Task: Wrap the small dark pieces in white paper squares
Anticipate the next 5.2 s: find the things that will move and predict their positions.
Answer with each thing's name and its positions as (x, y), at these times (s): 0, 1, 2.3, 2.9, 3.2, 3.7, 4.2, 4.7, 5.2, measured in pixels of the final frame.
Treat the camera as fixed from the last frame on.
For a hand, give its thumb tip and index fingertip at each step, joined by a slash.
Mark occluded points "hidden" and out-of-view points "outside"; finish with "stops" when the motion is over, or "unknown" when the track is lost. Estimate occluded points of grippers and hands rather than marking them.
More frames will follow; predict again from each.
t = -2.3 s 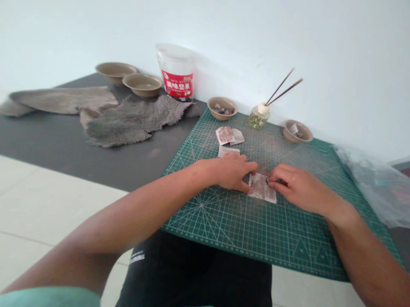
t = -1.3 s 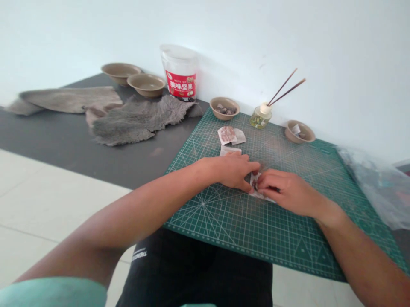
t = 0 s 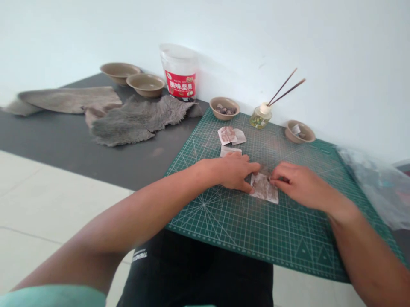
small dark flat piece: (270, 179) (289, 168) (290, 177) (288, 178) (286, 177) (291, 174) (289, 176) (293, 179) (291, 176)
left hand: (253, 193)/(255, 176) (290, 179)/(283, 164) (300, 190)/(299, 176) (298, 172)/(286, 178) (293, 168)/(289, 174) (298, 188)/(297, 169) (295, 188)/(294, 173) (303, 192)/(294, 183) (301, 187)/(300, 177)
right hand: (269, 185)/(270, 189) (299, 172)/(293, 163) (295, 180)/(288, 171) (291, 179)/(283, 170) (294, 178)/(283, 169) (298, 176)/(288, 168) (297, 178)/(286, 171) (301, 181)/(289, 176) (297, 179)/(289, 172)

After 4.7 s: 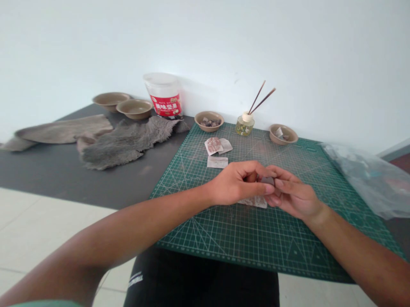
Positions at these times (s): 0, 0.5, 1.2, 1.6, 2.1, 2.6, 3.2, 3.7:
small dark flat piece: (268, 181) (266, 177) (266, 178) (271, 173) (270, 172) (269, 174) (268, 174) (268, 179)
left hand: (275, 192)/(270, 184) (273, 187)/(274, 178) (271, 174)/(266, 179) (259, 163)/(257, 172) (269, 181)/(264, 172) (269, 182)/(264, 173) (269, 182)/(263, 174) (262, 186)/(264, 176)
right hand: (275, 181)/(265, 178) (272, 180)/(265, 174) (265, 185)/(262, 177) (277, 174)/(273, 166) (276, 174)/(274, 166) (275, 174)/(270, 168) (275, 178)/(270, 169) (274, 183)/(268, 175)

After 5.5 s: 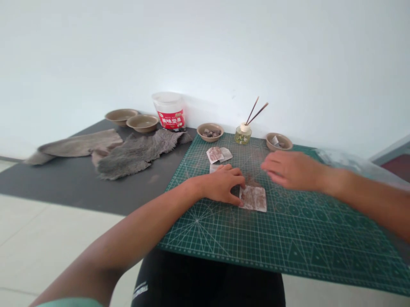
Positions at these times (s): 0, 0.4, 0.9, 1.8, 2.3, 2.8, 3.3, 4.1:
small dark flat piece: hidden (245, 197) (252, 195) (245, 188) (245, 197) (242, 191) (252, 188) (255, 200)
right hand: (268, 176)/(264, 173) (251, 202)/(249, 204) (253, 201)/(254, 204) (251, 193)/(250, 197) (249, 202)/(248, 206) (249, 197)/(249, 201) (254, 195)/(252, 198) (256, 203)/(257, 206)

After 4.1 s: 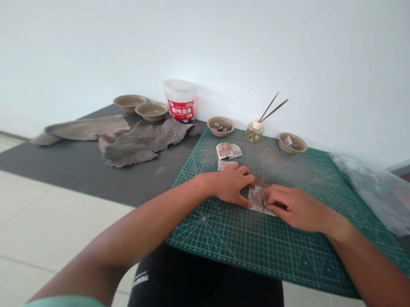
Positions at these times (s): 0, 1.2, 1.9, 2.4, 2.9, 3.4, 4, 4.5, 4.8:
small dark flat piece: (265, 201) (253, 189) (258, 188) (262, 209) (256, 187) (263, 197) (260, 192) stops
right hand: (266, 205)/(266, 208) (262, 198)/(258, 199) (264, 195)/(261, 194) (263, 208)/(262, 211) (264, 194)/(262, 196) (264, 200)/(264, 204) stops

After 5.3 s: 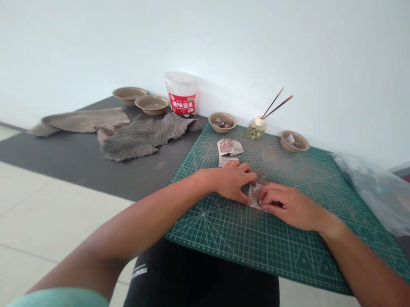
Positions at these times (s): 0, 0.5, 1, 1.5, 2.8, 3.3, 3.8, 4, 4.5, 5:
small dark flat piece: (260, 201) (254, 196) (263, 188) (255, 197) (257, 198) (265, 196) (260, 186) (258, 207) (264, 185) (255, 201)
right hand: (262, 204)/(263, 208) (262, 201)/(264, 204) (263, 196)/(264, 200) (262, 200)/(263, 204) (264, 199)/(265, 202) (264, 201)/(264, 202) (265, 194)/(264, 196) (262, 204)/(261, 206) (266, 194)/(265, 194) (263, 201)/(262, 202)

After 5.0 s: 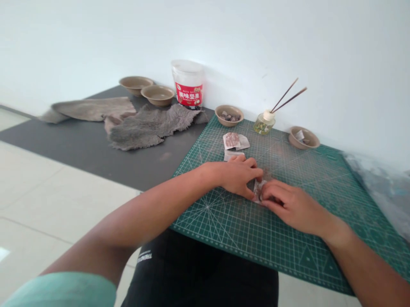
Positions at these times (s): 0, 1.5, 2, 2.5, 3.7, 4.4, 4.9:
small dark flat piece: (261, 197) (269, 182) (262, 194) (274, 190) (269, 181) (271, 193) (268, 177)
right hand: (269, 197)/(267, 199) (271, 191)/(271, 192) (271, 195)/(270, 198) (272, 195)/(275, 197) (270, 190)/(272, 192) (268, 196)/(272, 199) (272, 185)/(272, 187)

